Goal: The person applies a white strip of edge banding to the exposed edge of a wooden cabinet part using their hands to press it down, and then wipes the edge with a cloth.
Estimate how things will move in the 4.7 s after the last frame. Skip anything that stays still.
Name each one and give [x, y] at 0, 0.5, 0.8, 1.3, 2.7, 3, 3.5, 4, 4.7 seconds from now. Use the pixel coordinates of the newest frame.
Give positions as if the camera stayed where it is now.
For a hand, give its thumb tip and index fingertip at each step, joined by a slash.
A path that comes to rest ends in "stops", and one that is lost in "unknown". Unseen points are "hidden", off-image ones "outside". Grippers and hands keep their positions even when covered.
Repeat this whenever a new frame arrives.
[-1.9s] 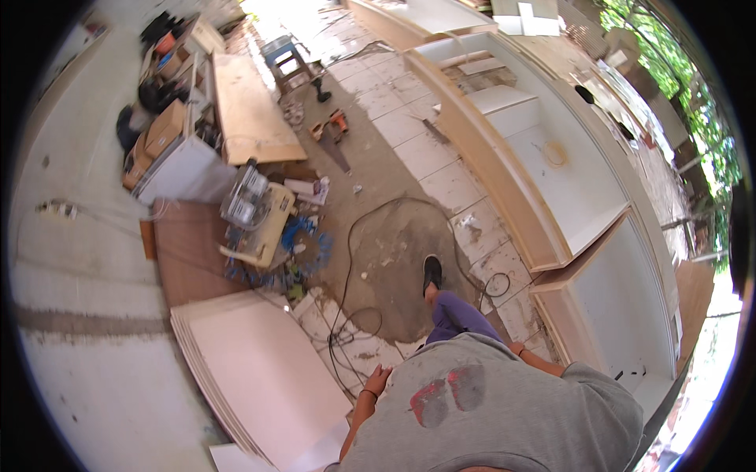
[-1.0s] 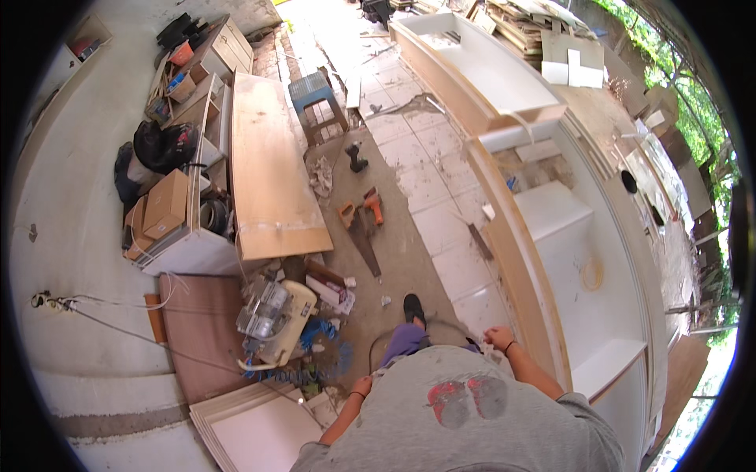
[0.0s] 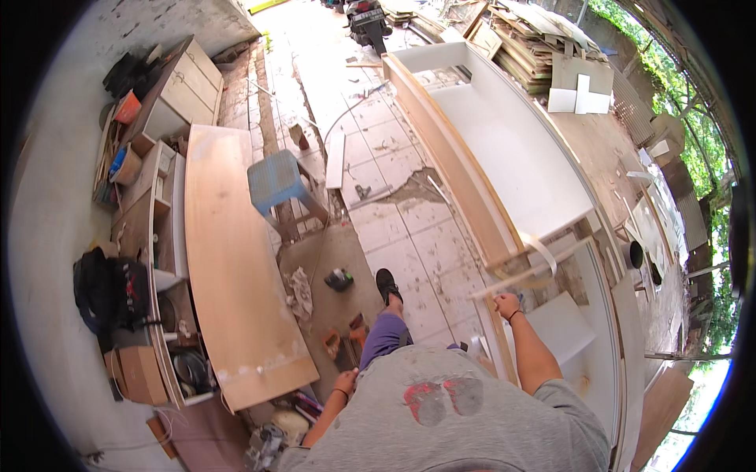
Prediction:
white edge banding strip: [535, 245] [535, 245] [535, 245] [508, 231] [366, 54] [378, 46] [390, 40] [384, 32] [390, 54]
left hand: [359, 369]/[356, 377] [298, 243]/[299, 257] [314, 203]/[306, 218] [312, 162]/[296, 170] [342, 51]/[346, 54] [360, 30]/[360, 30] [372, 21]/[371, 22] [379, 43]/[380, 45] [384, 63]/[382, 66]
right hand: [493, 297]/[493, 303] [466, 281]/[462, 287] [495, 272]/[489, 276] [526, 260]/[527, 260] [422, 112]/[427, 118] [437, 136]/[442, 143] [445, 124]/[450, 134] [393, 50]/[395, 58] [400, 72]/[404, 71]

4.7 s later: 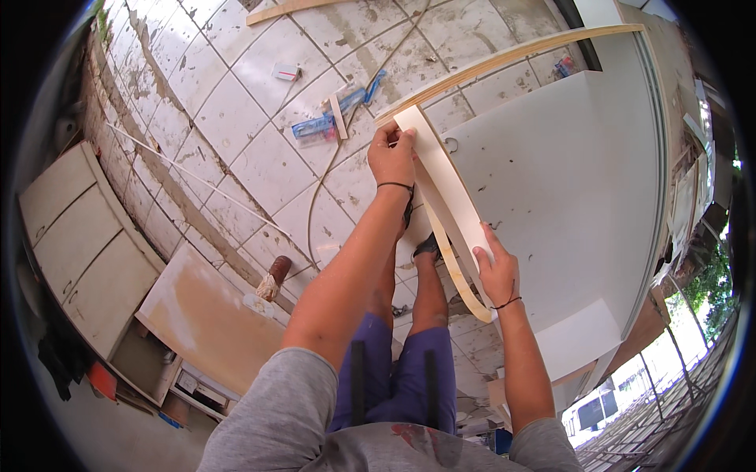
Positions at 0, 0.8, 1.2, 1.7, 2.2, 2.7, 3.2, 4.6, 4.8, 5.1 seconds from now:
white edge banding strip: [458, 212] [459, 208] [459, 209] [460, 209] [462, 210] [462, 211] [464, 212] [450, 204] [453, 205] [449, 200]
left hand: [413, 130]/[403, 124] [407, 131]/[397, 126] [407, 131]/[397, 130] [408, 129]/[398, 130] [403, 126]/[398, 129] [402, 124]/[399, 128] [406, 121]/[395, 128] [401, 115]/[375, 121] [420, 130]/[385, 125] [413, 148]/[394, 113]
right hand: [478, 247]/[487, 221] [478, 252]/[486, 225] [478, 255]/[485, 229] [479, 255]/[487, 229] [479, 254]/[487, 228] [482, 253]/[486, 228] [480, 251]/[487, 225] [465, 236]/[471, 213] stops

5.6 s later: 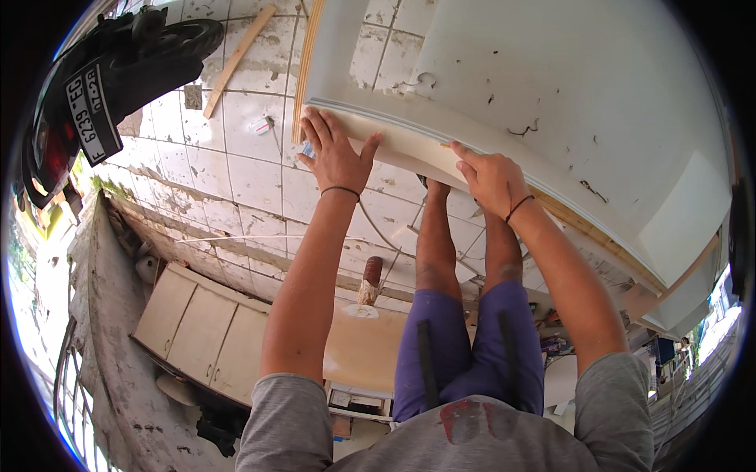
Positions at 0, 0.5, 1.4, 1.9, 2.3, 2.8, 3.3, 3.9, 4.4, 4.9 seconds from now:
white edge banding strip: [425, 152] [422, 152] [426, 161] [426, 161] [453, 170] [463, 173] [483, 181] [512, 194] [524, 200] [528, 204]
left hand: [371, 134]/[324, 113] [358, 127]/[321, 111] [374, 140]/[381, 130] [383, 136]/[383, 127] [426, 151]/[423, 143] [430, 153]/[425, 139] [464, 172]/[449, 148] [490, 182]/[475, 162] [514, 193]/[516, 177] [517, 193]/[503, 171]
right hand: [462, 166]/[453, 143] [462, 163]/[453, 145] [461, 168]/[450, 146] [458, 166]/[447, 143] [484, 183]/[478, 162] [497, 181]/[492, 168] [505, 186]/[504, 175] [545, 207]/[547, 191] [542, 203]/[547, 189] [547, 211]/[556, 200]

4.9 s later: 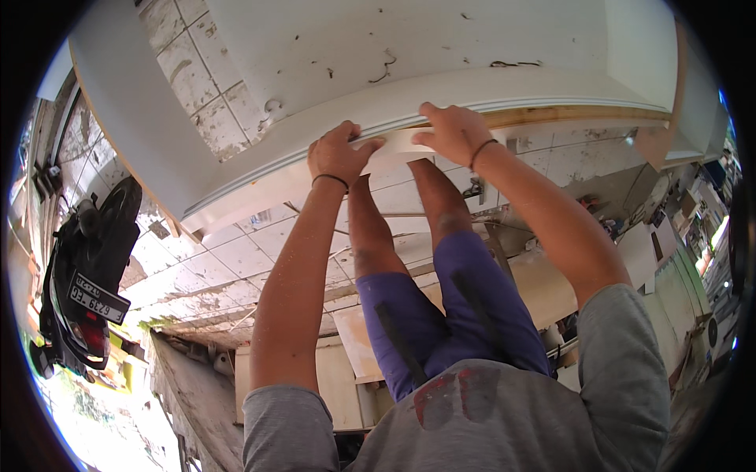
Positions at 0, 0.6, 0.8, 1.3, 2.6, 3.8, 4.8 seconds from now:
white edge banding strip: [399, 145] [425, 133] [437, 133] [472, 126] [526, 118] [524, 121] [529, 115]
left hand: [379, 145]/[356, 136] [395, 137]/[373, 127] [412, 133]/[398, 121] [457, 124]/[454, 112] [504, 117]/[505, 105] [511, 125]/[507, 103] [518, 117]/[503, 93]
right hand: [421, 138]/[431, 116] [522, 126]/[536, 128] [514, 119]/[526, 122] [503, 119]/[513, 119] [561, 116]/[570, 119] [557, 112]/[563, 110] [545, 103]/[554, 100]

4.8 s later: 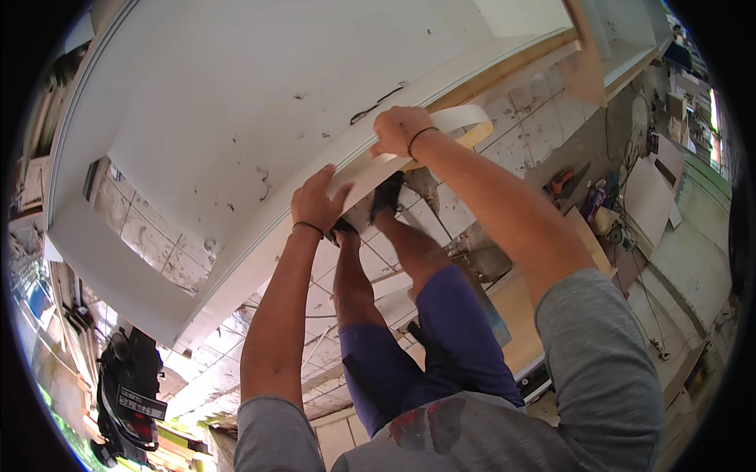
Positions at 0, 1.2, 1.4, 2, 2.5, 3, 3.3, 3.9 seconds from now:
white edge banding strip: [364, 173] [382, 173] [390, 166] [423, 149] [454, 129] [451, 129] [445, 132] [449, 128]
left hand: [350, 186]/[332, 169] [386, 151]/[376, 139] [397, 146]/[389, 133] [434, 122]/[429, 112] [468, 101]/[463, 92] [476, 94]/[468, 86] [474, 93]/[467, 84] [500, 81]/[494, 69]
right hand: [373, 151]/[388, 137] [523, 75]/[527, 69] [523, 71]/[528, 65] [523, 73]/[529, 71] [513, 74]/[518, 72] [540, 69]/[549, 67] [579, 56]/[583, 57] [553, 47]/[556, 48]

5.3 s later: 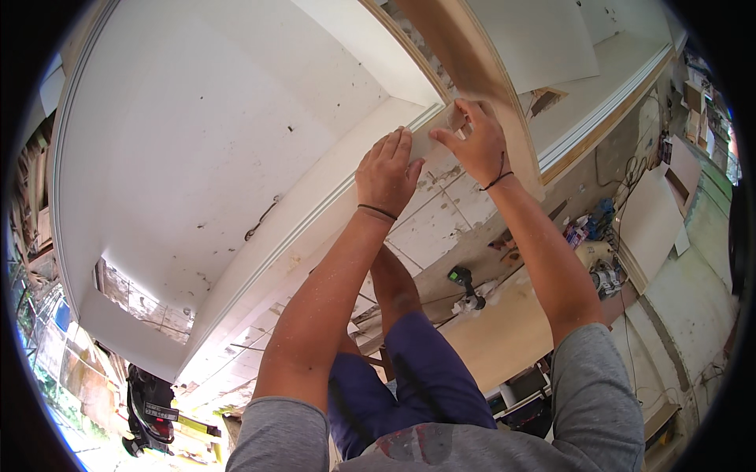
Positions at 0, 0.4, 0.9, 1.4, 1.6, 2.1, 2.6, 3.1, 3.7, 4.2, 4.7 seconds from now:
white edge banding strip: [343, 216] [341, 216] [336, 215] [188, 302] [188, 302] [188, 302] [188, 302] [188, 302] [188, 302] hidden hidden
small white block with red mark: hidden hidden hidden hidden hidden [212, 355] [212, 355] [212, 355] [212, 355] [210, 355] [230, 381]
left hand: [419, 162]/[407, 130] [417, 164]/[407, 130] [413, 163]/[402, 127] [391, 256]/[379, 222] [351, 342]/[327, 322] [362, 392]/[362, 381] [360, 392]/[366, 376] [294, 428]/[303, 415] [263, 421]/[274, 410] [263, 423]/[271, 416] [266, 423]/[271, 418]
right hand: [434, 134]/[458, 102] [427, 127]/[447, 104] [432, 116]/[438, 106] [422, 172]/[421, 124] [458, 160]/[462, 128] [375, 270]/[375, 263] [268, 364]/[266, 355] [212, 384]/[212, 377] [224, 375]/[224, 370] [213, 343]/[213, 340] [236, 368]/[226, 361]

